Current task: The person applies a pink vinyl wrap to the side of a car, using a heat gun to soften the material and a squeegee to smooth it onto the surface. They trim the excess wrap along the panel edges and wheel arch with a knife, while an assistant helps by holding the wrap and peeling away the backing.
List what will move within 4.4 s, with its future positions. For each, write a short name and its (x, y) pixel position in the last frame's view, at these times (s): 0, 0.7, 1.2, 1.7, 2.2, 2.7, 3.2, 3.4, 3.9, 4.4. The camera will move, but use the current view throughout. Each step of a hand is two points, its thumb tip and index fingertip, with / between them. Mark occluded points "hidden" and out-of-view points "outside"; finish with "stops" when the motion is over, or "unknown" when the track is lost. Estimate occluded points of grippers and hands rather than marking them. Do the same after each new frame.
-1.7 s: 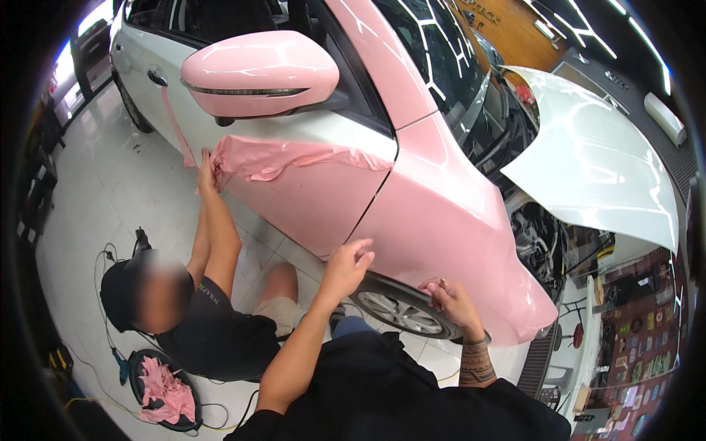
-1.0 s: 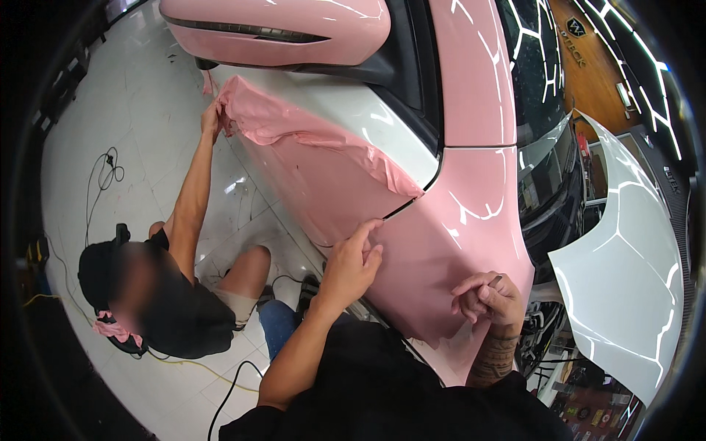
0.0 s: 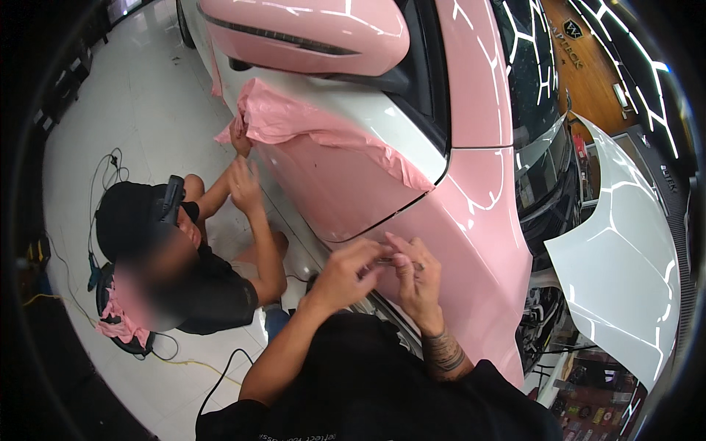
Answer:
black metal tweezers: (402, 262) (437, 264) (448, 273) (450, 266) (481, 253) (492, 227) (490, 232) stops
left hand: (379, 259)/(381, 242) (382, 230)/(387, 218) (391, 234)/(393, 225) (390, 253)/(386, 249) (372, 232)/(369, 230) (389, 219)/(393, 211) (389, 217)/(390, 214) (392, 219)/(391, 217) (394, 210)/(398, 206) (399, 207)/(396, 206)
right hand: (403, 252)/(394, 236) (449, 249)/(430, 256) (454, 259)/(439, 265) (454, 260)/(446, 262) (492, 243)/(476, 243) (513, 219)/(490, 220) (508, 223)/(485, 225) stops

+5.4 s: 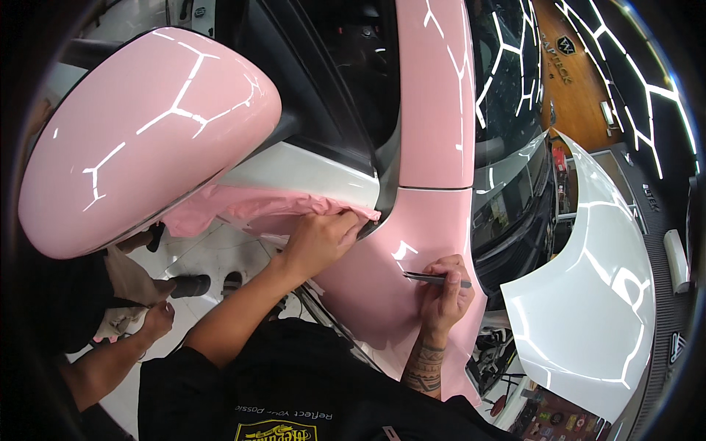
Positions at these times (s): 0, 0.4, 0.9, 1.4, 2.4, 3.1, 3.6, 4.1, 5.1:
black metal tweezers: (436, 279) (436, 277) (436, 279) (434, 277) (436, 280) (432, 275) (457, 263) (357, 264) (260, 261)
thin pink vinyl strip: hidden hidden hidden hidden (347, 226) (314, 251) (309, 242) (290, 238) (253, 235)
left hand: (354, 228)/(357, 220) (355, 237)/(362, 231) (357, 236)/(355, 235) (355, 234)/(360, 228) (341, 237)/(343, 235) (304, 242)/(311, 238) (288, 242)/(297, 241) (265, 242)/(267, 239) (219, 225)/(220, 225)
right hand: (458, 272)/(433, 271) (457, 270)/(433, 267) (457, 272)/(433, 270) (455, 270)/(431, 268) (459, 275)/(436, 273) (455, 266)/(432, 266) (479, 259)/(458, 250) (430, 355)/(412, 339) (253, 255)/(255, 254)

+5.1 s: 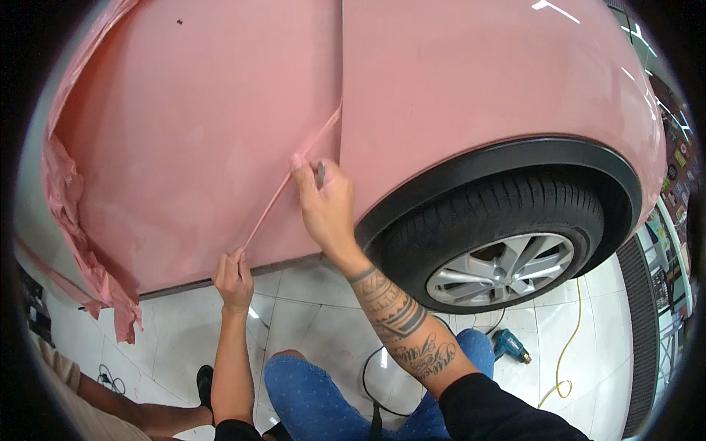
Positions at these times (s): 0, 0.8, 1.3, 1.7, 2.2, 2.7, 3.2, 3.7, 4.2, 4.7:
black metal tweezers: (320, 174) (315, 159) (313, 166) hidden hidden hidden hidden (287, 221) (294, 224) (270, 229)
thin pink vinyl strip: (285, 182) (305, 158) (306, 163) (315, 149) (306, 168) (308, 187) (314, 154) (307, 147) (311, 149) (296, 166)
left hand: (239, 253)/(239, 247) (325, 122)/(315, 116) (339, 111)/(321, 111) (322, 140)/(304, 148) (307, 172)/(292, 178) (334, 132)/(315, 135) (335, 125)/(320, 135) (331, 130)/(312, 137) (334, 117)/(320, 121) (295, 142)/(288, 155)
right hand: (298, 158)/(305, 184) (300, 147)/(296, 173) (297, 149)/(293, 173) (288, 178)/(284, 196) (282, 216)/(279, 231) (271, 206)/(267, 222) (283, 209)/(279, 227) (278, 222)/(280, 237) (276, 216)/(283, 228) (266, 231)/(275, 239)

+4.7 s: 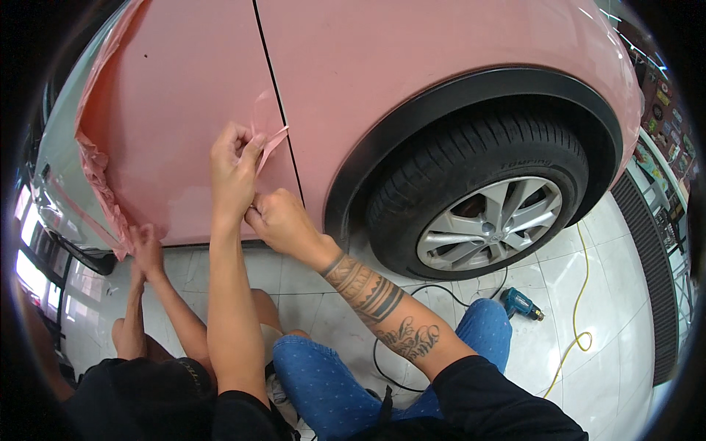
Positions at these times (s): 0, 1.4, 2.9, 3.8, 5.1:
thin pink vinyl strip: (265, 152) (252, 236) (296, 241) (340, 303) (332, 379)
left hand: (261, 133)/(257, 144) (228, 256)/(225, 261) (291, 246)/(286, 246) (310, 290)/(304, 291) (337, 398)/(307, 393)
right hand: (249, 208)/(259, 215) (293, 193)/(288, 211) (263, 285)/(267, 287) (385, 321)/(389, 319) (334, 250)/(334, 256)

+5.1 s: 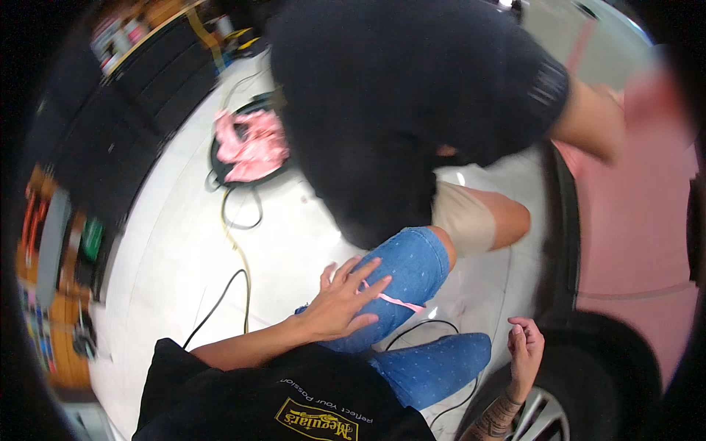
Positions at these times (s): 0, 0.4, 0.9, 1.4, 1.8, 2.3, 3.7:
thin pink vinyl strip: (395, 301) (251, 244) hidden hidden hidden hidden hidden
left hand: (374, 299)/(386, 274) (227, 198)/(232, 209) (265, 113)/(267, 114) (389, 172)/(394, 167) (392, 189)/(394, 182) (499, 334)/(511, 310) (585, 320)/(587, 325)
right hand: (516, 328)/(510, 325) (515, 302)/(510, 306) (389, 288)/(387, 289) outside outside outside (592, 440)/(601, 429)

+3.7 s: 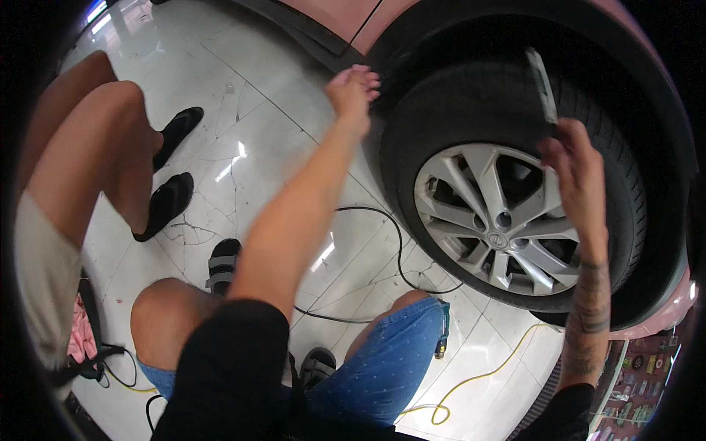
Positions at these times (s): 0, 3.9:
slim silver utility knife: (543, 90) (346, 88)
left hand: (360, 70)/(371, 72) (348, 89)/(352, 82)
right hand: (546, 145)/(538, 124) (619, 144)/(636, 126)

